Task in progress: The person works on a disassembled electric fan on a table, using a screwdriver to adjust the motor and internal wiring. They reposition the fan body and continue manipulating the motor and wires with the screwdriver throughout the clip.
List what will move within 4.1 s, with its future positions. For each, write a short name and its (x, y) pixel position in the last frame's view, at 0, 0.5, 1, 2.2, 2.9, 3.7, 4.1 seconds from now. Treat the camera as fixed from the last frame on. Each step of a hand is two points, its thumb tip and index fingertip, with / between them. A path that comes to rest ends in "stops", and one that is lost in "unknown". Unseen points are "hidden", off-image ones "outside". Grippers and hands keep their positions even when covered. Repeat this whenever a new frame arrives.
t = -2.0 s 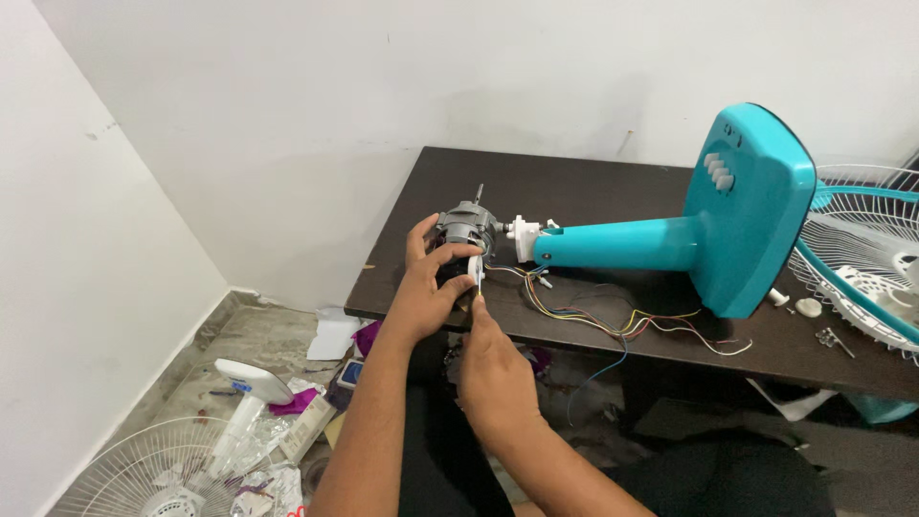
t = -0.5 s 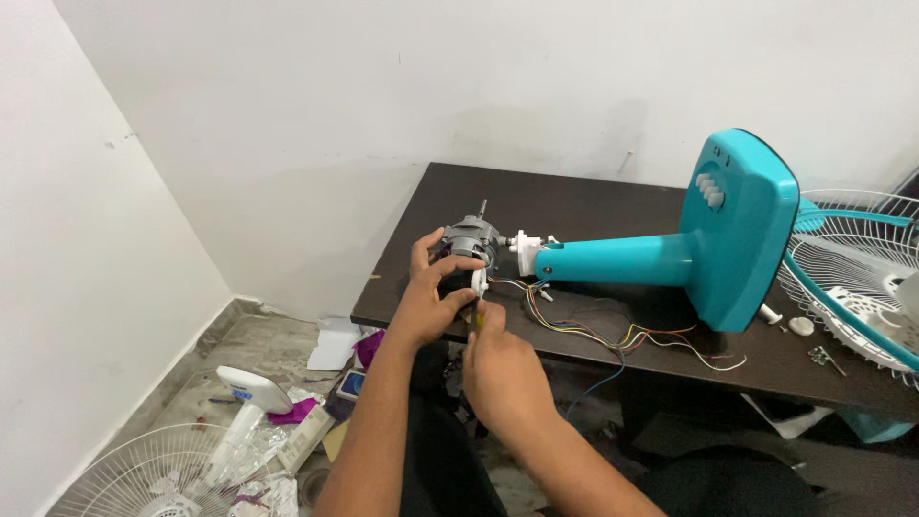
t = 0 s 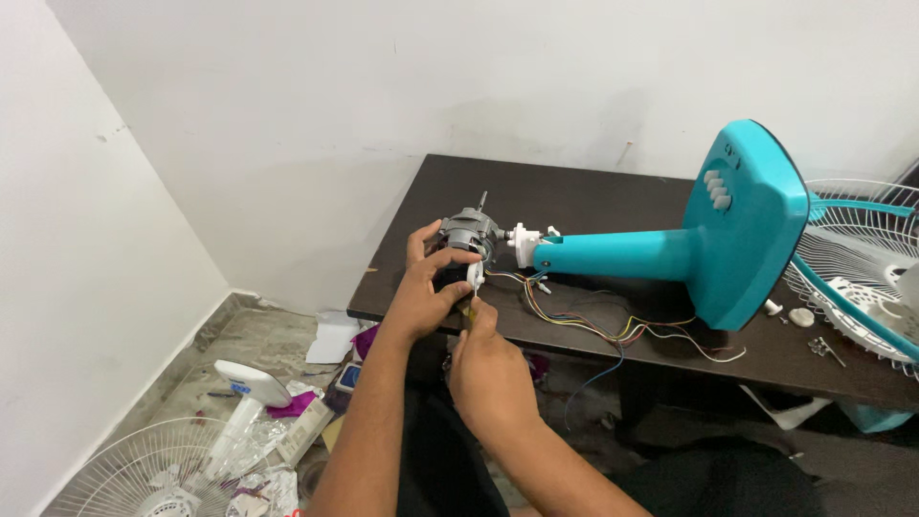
teal fan stand with base: (704, 247) (704, 247) (704, 247) (690, 253) (655, 215) (642, 193) (651, 186)
grey fan motor with wires: (467, 241) (467, 243) (467, 241) (468, 235) (445, 218) (446, 236) (447, 245)
yellow-handled screwdriver: (470, 313) (471, 303) (474, 301) (797, 153) (739, 254) (730, 250) (771, 242)
white plastic wing knob: (553, 231) (553, 231) (553, 231) (551, 231) (531, 193) (520, 187) (526, 198)
left hand: (469, 292)/(474, 262) (468, 292)/(472, 263) (469, 290)/(471, 260) (477, 282)/(461, 251) (522, 237)/(516, 181) (523, 213)/(521, 189) (529, 228)/(517, 185)
right hand: (462, 336)/(482, 305) (458, 355)/(479, 308) (465, 347)/(484, 307) (711, 182)/(754, 200) (671, 294)/(719, 282) (667, 275)/(706, 267) (679, 274)/(733, 255)

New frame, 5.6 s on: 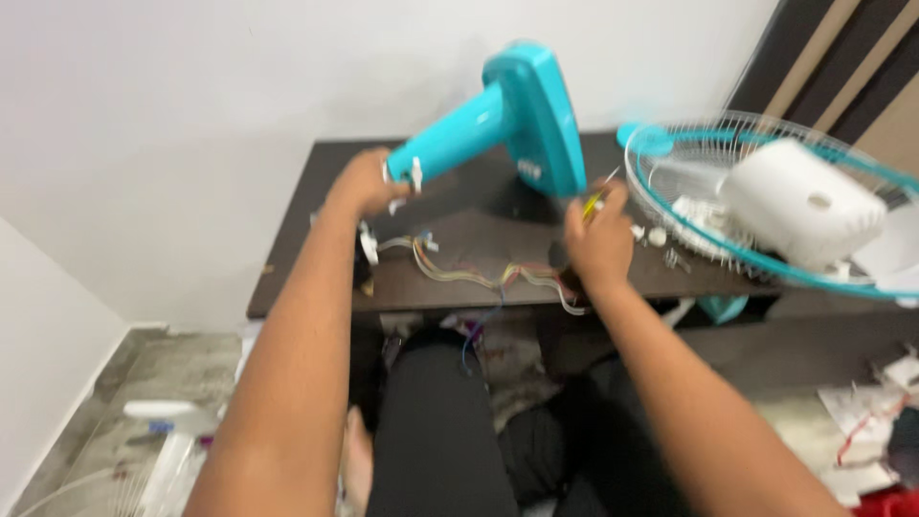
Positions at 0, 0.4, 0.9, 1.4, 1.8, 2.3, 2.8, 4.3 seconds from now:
teal fan stand with base: (503, 122) (506, 122) (510, 129) (521, 130) (519, 133) (521, 133) (523, 135) (524, 146)
yellow-handled screwdriver: (593, 204) (573, 221) (548, 241) stops
white plastic wing knob: (416, 172) (419, 176) (424, 186) (431, 199) (435, 204) (436, 200) (434, 200) (436, 213)
left hand: (413, 194)/(398, 176) (418, 195)/(401, 180) (418, 199)/(402, 180) (418, 207)/(411, 186) (423, 193)/(417, 174) (424, 192)/(418, 171) (425, 196)/(420, 175) (422, 200)/(423, 185)
right hand: (577, 203)/(606, 182) (562, 221)/(569, 219) (466, 178)/(437, 213) (453, 188)/(427, 211) (454, 194)/(437, 218) (455, 196)/(439, 206) (444, 198)/(450, 203) (424, 217)/(444, 218)

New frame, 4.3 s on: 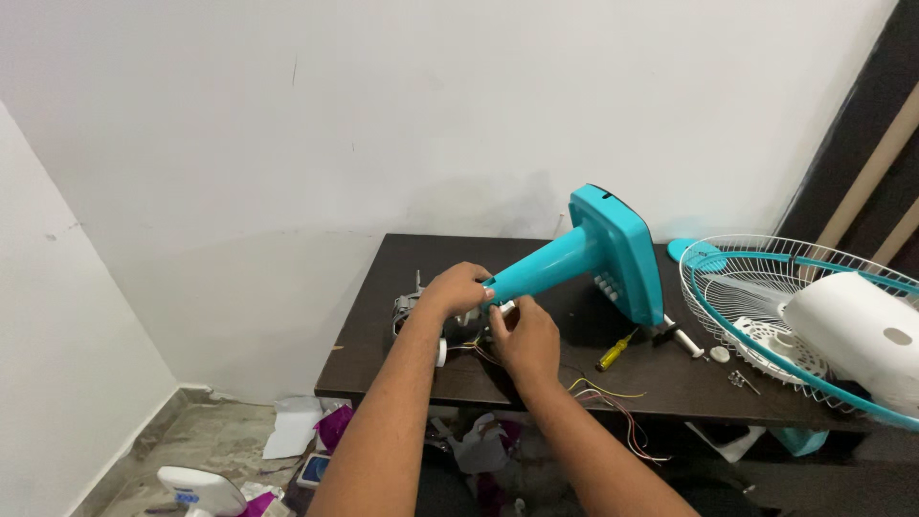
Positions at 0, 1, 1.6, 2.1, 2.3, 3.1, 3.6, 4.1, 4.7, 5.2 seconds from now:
white plastic wing knob: (505, 307) (503, 307) (503, 308) (493, 313) (497, 311) (495, 312) (503, 306) (515, 302) (676, 369) (672, 359)
right hand: (495, 310)/(513, 313) (517, 306)/(518, 302) (515, 312)/(511, 301) (508, 321)/(498, 313) (512, 307)/(516, 306) (508, 302)/(517, 306) (494, 309)/(507, 311) (512, 300)/(517, 290) (680, 354)/(693, 352) (680, 358)/(694, 356)

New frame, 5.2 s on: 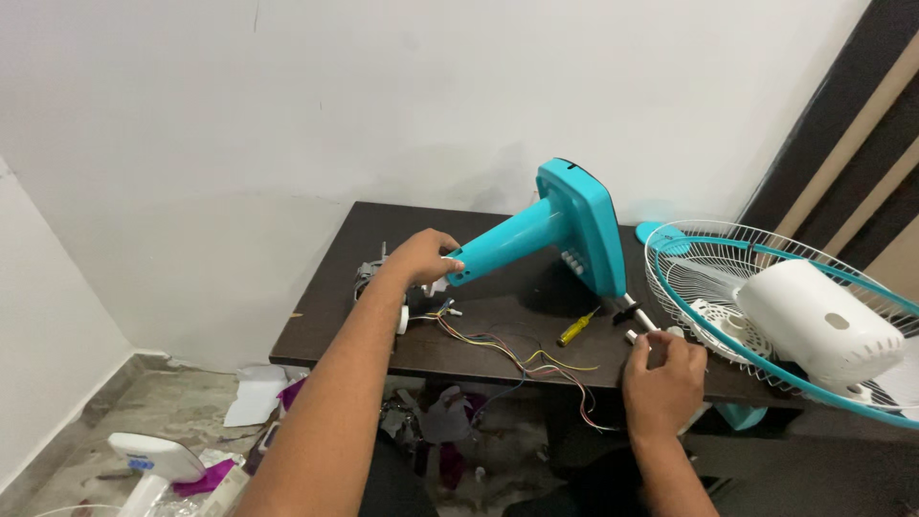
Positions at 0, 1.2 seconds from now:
yellow-handled screwdriver: (577, 327) (491, 286)
right hand: (641, 337)/(654, 336) (501, 298)/(503, 281)

